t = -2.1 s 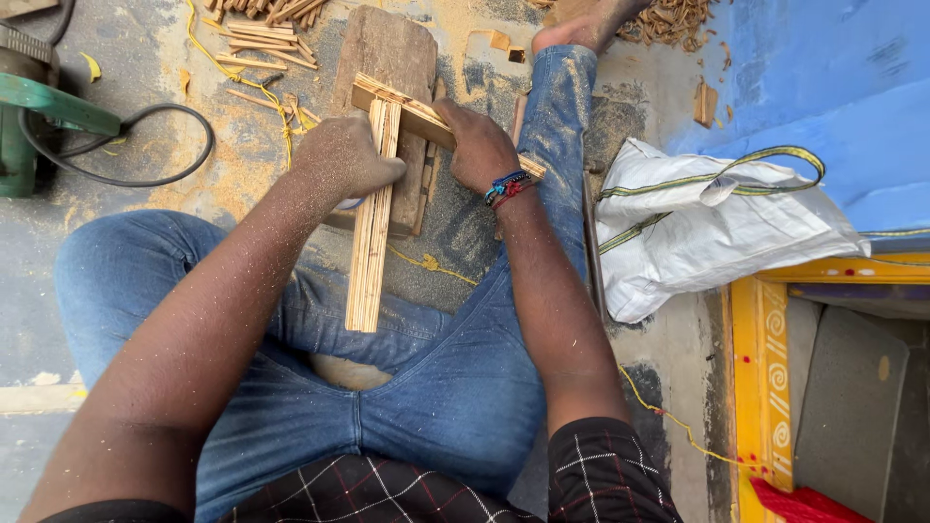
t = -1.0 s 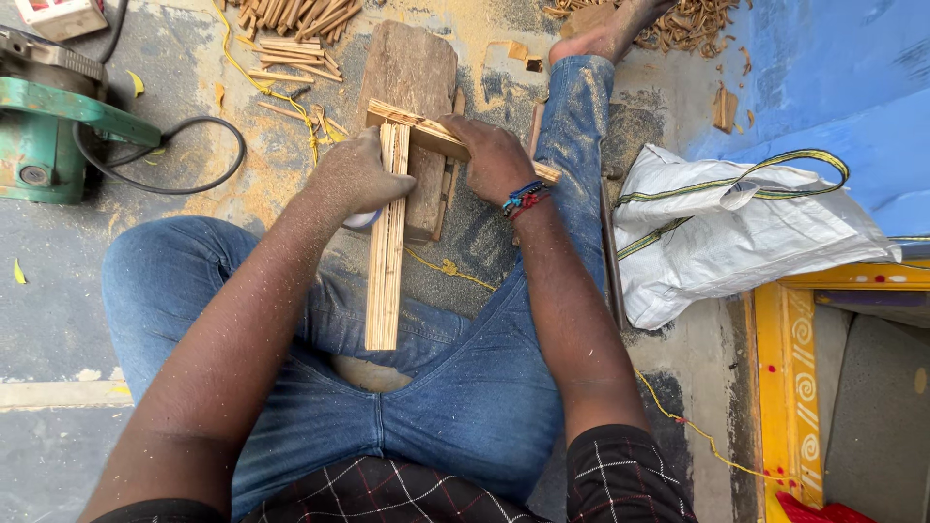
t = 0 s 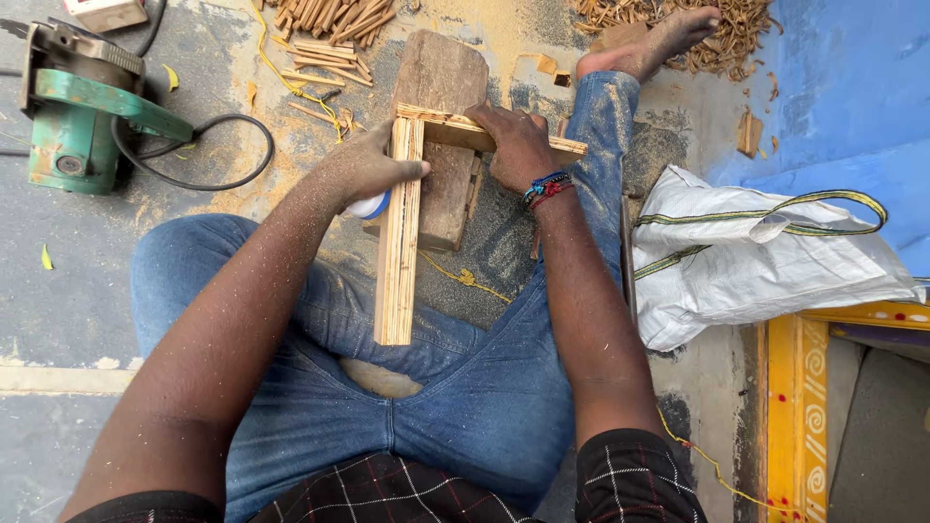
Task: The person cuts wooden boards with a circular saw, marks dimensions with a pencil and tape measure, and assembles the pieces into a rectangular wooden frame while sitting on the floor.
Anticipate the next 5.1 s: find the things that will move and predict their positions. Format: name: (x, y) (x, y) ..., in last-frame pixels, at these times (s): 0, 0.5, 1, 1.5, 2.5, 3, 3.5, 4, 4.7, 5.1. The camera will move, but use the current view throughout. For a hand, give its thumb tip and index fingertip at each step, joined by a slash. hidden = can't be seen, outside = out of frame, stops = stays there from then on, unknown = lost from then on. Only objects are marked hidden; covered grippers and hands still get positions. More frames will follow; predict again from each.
slotted plywood strip: (408, 232) (412, 229) (411, 226) (417, 223) (440, 220) (440, 220) (435, 214) (434, 223) (429, 223) (427, 226)
plain plywood strip: (391, 232) (393, 223) (390, 219) (397, 216) (399, 214) (400, 214) (394, 208) (394, 220) (392, 213) (394, 224)
blue and white tape measure: (369, 203) (367, 196) (361, 189) (367, 188) (368, 186) (370, 186) (364, 180) (361, 191) (358, 187) (371, 200)
left hand: (425, 174)/(392, 128) (421, 161)/(392, 106) (422, 160)/(389, 99) (425, 160)/(396, 99) (426, 161)/(394, 98) (428, 163)/(399, 98) (419, 157)/(392, 88) (416, 168)/(388, 97) (407, 162)/(380, 92) (416, 157)/(376, 105)
right hand: (503, 151)/(469, 115) (496, 156)/(468, 114) (489, 143)/(463, 106) (408, 245)/(419, 215) (442, 239)/(451, 210) (452, 223)/(467, 200) (452, 160)/(487, 125) (441, 135)/(446, 122) (423, 136)/(430, 120) (432, 145)/(436, 95)

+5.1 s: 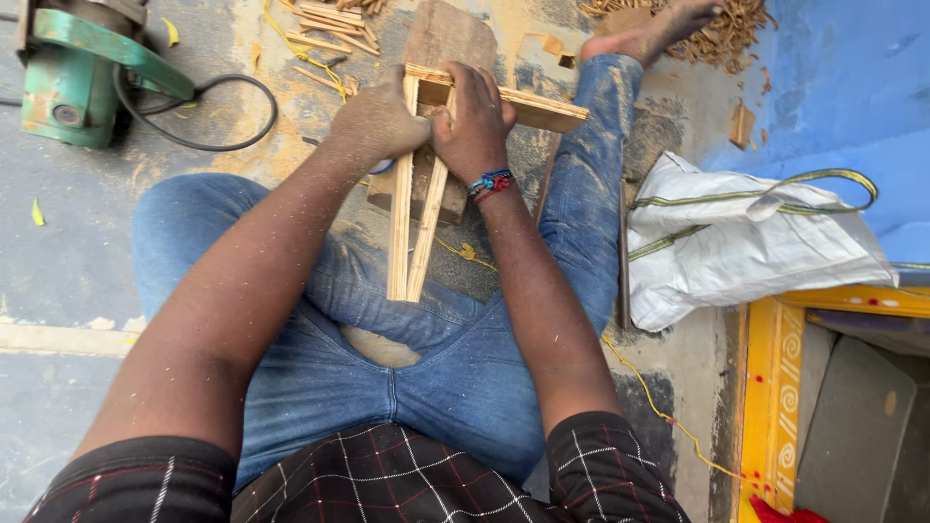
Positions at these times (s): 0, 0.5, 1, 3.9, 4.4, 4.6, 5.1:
short wide plywood board: (496, 100) (490, 88) (463, 85) (458, 175) (433, 243) (438, 253) (431, 258)
slotted plywood strip: (434, 196) (429, 212) (437, 216) (432, 291) (384, 336) (386, 338) (394, 332)
plain plywood strip: (403, 192) (393, 229) (326, 232) hidden outside outside (350, 247)
left hand: (429, 125)/(391, 70) (415, 167)/(393, 104) (314, 169)/(277, 95) (151, 423)/(132, 434) (117, 354)/(104, 362) (88, 283)/(78, 286) (370, 218)/(350, 215)
right hand: (444, 114)/(453, 64) (453, 114)/(442, 93) (476, 100)/(479, 80) (421, 177)/(406, 161) (390, 240)/(378, 232) (389, 252)/(380, 239) (443, 264)/(445, 248)

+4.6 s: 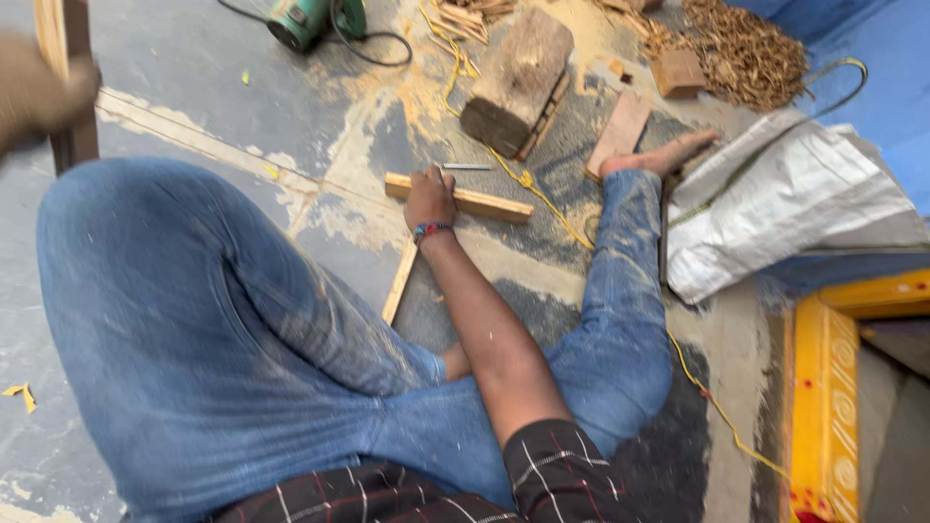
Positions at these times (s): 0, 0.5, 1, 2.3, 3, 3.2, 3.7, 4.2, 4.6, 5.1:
short wide plywood board: (459, 199) (453, 202) (449, 205) (433, 214) (432, 221) (433, 221) (433, 223) stops
plain plywood strip: (70, 76) (383, 173) (369, 238) (353, 263) stops
left hand: (180, 139)/(172, 148) (402, 146)/(387, 147) (374, 231)/(368, 236) (368, 232)/(358, 215) (369, 230)/(357, 215) (372, 230)/(358, 214) (368, 229)/(358, 218) (380, 229)/(358, 216) (370, 207)/(361, 213) (369, 203)/(367, 208)
right hand: (417, 192)/(410, 180) (463, 208)/(466, 195) (453, 216)/(455, 193) (444, 222)/(438, 209) (442, 227)/(436, 213) (442, 229)/(437, 213) stops

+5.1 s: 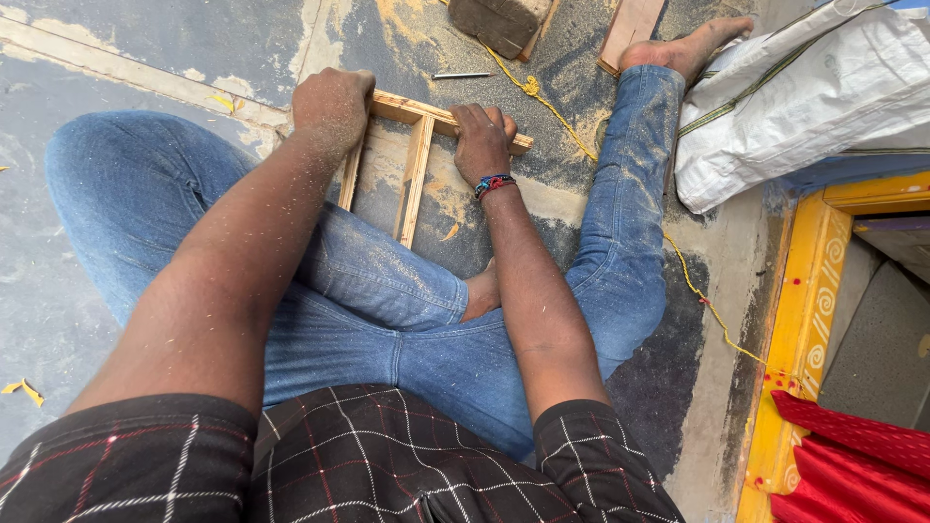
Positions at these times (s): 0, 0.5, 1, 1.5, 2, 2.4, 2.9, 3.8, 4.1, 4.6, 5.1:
short wide plywood board: (446, 123) (449, 123) (449, 123) (441, 140) (440, 153) (433, 152) (405, 156) (409, 146) (406, 144) (408, 143) (413, 143)
plain plywood strip: (349, 179) (351, 179) (350, 175) (355, 187) (339, 287) (340, 299) (332, 255) (317, 169) (306, 167) (308, 162) (318, 167)
blue and white tape measure: hidden hidden hidden hidden hidden (283, 142) (253, 134) (282, 151) (291, 156) (279, 149) (287, 155)
left hand: (364, 93)/(362, 99) (359, 92)/(361, 98) (372, 100)/(365, 100) (364, 120)/(358, 109) (370, 143)/(353, 128) (332, 152)/(328, 132) (308, 126)/(304, 116) (316, 144)/(310, 121) (321, 148)/(297, 127) (323, 144)/(305, 121) (333, 138)/(313, 122)
right hand: (467, 129)/(450, 109) (465, 130)/(451, 112) (462, 130)/(451, 113) (454, 145)/(438, 128) (451, 153)/(432, 139) (446, 154)/(426, 143) (413, 163)/(405, 148) (418, 155)/(404, 137) (419, 143)/(406, 133) (425, 148)/(410, 133) (431, 154)/(413, 134)

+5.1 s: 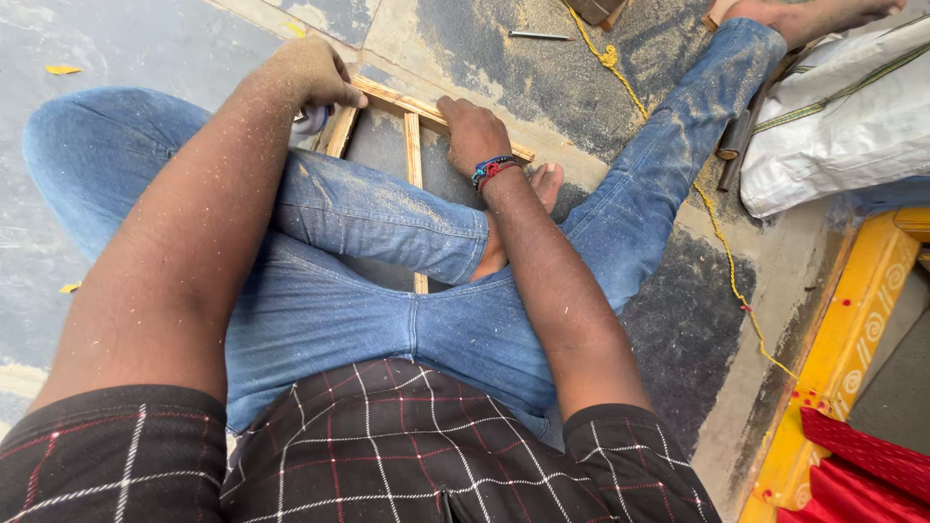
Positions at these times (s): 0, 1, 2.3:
short wide plywood board: (442, 119) (462, 129) (446, 138)
plain plywood strip: (339, 135) (373, 136) (345, 153)
blue and white tape measure: (308, 119) (307, 82) (317, 136)
left hand: (357, 106)/(339, 86) (367, 103)/(371, 85) (365, 126)/(354, 96)
right hand: (460, 133)/(443, 109) (415, 184)/(402, 176) (447, 145)/(440, 124)

